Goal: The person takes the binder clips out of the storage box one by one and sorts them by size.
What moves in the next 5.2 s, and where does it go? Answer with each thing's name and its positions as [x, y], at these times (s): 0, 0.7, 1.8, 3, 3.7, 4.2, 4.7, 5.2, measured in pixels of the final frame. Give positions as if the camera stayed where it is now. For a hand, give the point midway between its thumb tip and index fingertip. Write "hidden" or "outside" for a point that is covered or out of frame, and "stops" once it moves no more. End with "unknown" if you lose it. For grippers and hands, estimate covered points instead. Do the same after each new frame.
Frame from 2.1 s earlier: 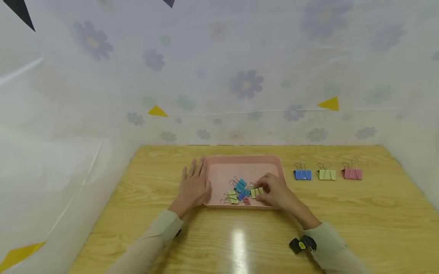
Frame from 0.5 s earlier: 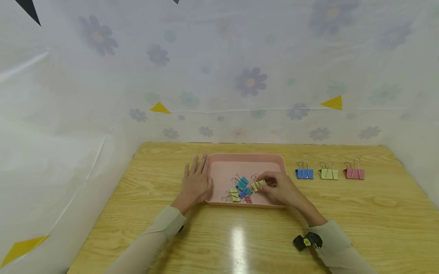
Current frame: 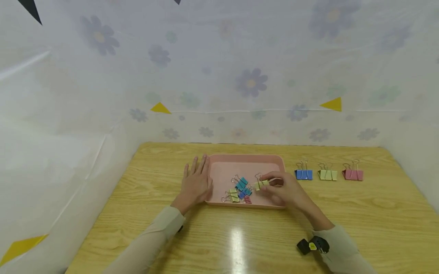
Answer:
medium yellow binder clip: [261, 185] [272, 184] [297, 190] [308, 194] stops
right hand: [262, 185] [275, 184] [299, 188] [310, 192] [312, 191] [319, 181] [306, 182] [281, 181]

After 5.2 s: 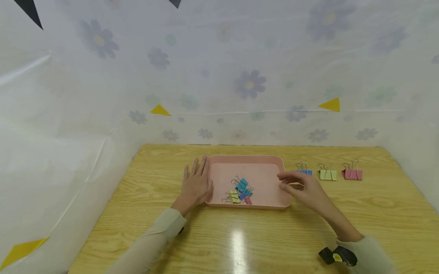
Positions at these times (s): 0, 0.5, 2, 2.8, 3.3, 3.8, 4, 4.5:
small teal binder clip: [248, 193] [248, 193] [248, 193] [254, 189] [266, 194] [279, 200] [284, 203] [301, 212]
right hand: [281, 181] [260, 180] [251, 192] [256, 188] [268, 194] [282, 200] [288, 202] [305, 211]

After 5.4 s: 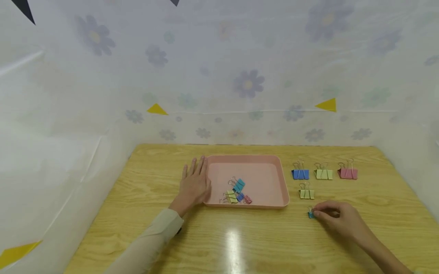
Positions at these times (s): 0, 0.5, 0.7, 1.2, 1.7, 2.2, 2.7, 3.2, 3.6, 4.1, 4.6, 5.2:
medium teal binder clip: [239, 186] [239, 186] [239, 186] [239, 186] [239, 186] [239, 186] [239, 186] [239, 186] [239, 186] [242, 186] [242, 187] [248, 185]
right hand: [314, 212] [315, 212] [315, 212] [315, 201] [291, 192] [263, 184] [248, 182] [241, 182] [240, 186] [244, 187] [243, 186] [250, 184]

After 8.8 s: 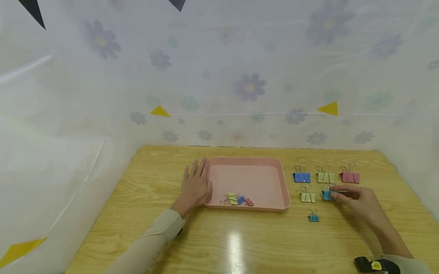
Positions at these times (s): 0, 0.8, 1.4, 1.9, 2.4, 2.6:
right hand: [334, 192] [335, 194] [335, 195] [335, 194] [344, 183] [336, 182]

